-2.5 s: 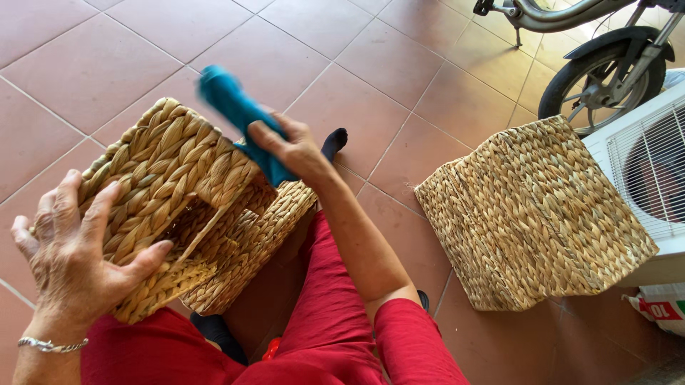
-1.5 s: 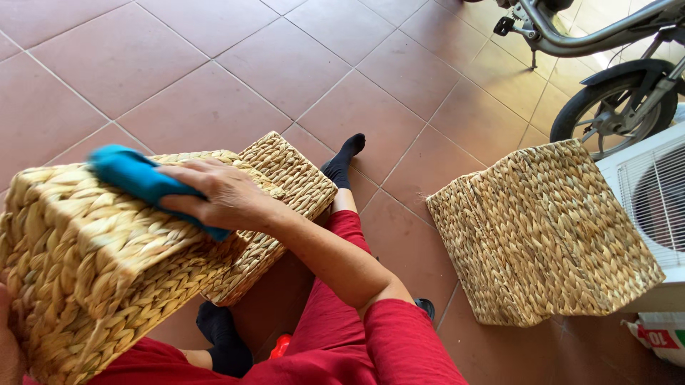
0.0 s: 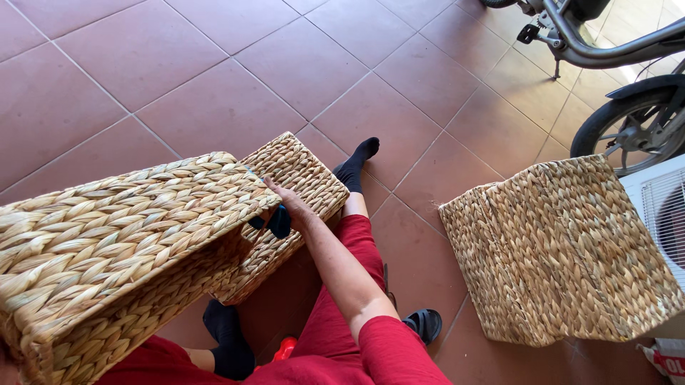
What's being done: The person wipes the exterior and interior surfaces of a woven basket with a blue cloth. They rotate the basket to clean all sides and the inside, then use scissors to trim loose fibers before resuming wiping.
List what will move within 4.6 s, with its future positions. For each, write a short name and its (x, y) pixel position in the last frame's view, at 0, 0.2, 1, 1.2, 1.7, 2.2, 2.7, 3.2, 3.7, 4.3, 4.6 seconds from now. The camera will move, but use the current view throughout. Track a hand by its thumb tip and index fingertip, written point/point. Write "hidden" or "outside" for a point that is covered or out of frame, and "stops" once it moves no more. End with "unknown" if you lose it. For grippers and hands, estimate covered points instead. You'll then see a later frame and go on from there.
rectangular woven basket: (123, 257) (133, 254) (266, 199) (264, 209) (269, 198) (276, 191) (267, 201) (275, 192) (268, 196) (263, 202) (258, 197)
blue cloth: (275, 217) (283, 212) (379, 146) (350, 144) (250, 180) (204, 191) (356, 133) (194, 204) (299, 146) (350, 150) (287, 183)
right hand: (264, 171)/(248, 184) (273, 167)/(260, 177) (383, 149)/(382, 142) (348, 157)/(361, 137) (286, 201)/(268, 178) (226, 214)/(220, 192) (354, 138)/(364, 119) (234, 220)/(211, 196) (304, 168)/(309, 146) (352, 169)/(363, 147) (295, 214)/(299, 187)

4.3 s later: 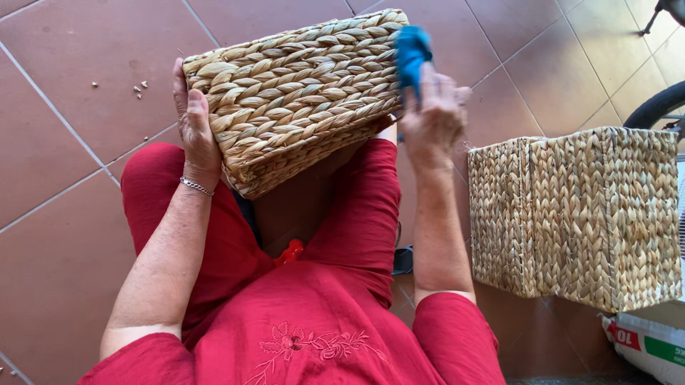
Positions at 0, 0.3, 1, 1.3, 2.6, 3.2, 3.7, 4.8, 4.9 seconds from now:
rectangular woven basket: (298, 102) (294, 95) (290, 96) (280, 103) (273, 102) (275, 100) stops
blue cloth: (412, 62) (334, 85) (446, 100) (396, 130) (375, 107) (296, 148) (316, 139) (245, 176) (270, 164)
left hand: (188, 90)/(176, 56) (173, 88)/(170, 55) (200, 154)/(186, 110) (246, 169)/(221, 139) (214, 134)/(194, 118) (214, 123)/(192, 105) (214, 113)/(190, 99) (204, 122)/(194, 105) (214, 125)/(196, 106)
right hand: (407, 87)/(428, 62) (335, 124)/(348, 93) (443, 109)/(455, 94) (407, 115)/(406, 103) (368, 128)/(387, 105) (302, 177)/(307, 150) (308, 162)/(329, 130) (247, 207)/(250, 175) (273, 191)/(278, 162)

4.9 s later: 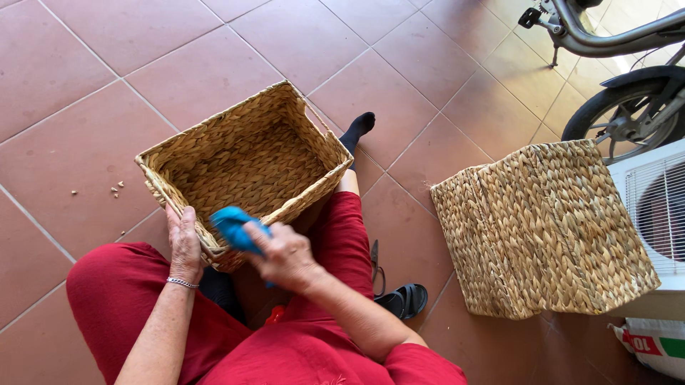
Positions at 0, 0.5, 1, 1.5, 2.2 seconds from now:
blue cloth: (240, 230) (288, 196) (270, 209) (238, 223) (311, 180)
right hand: (246, 255)/(246, 228) (282, 210)/(296, 185) (273, 231)/(280, 201) (242, 250)/(247, 222) (305, 190)/(319, 167)

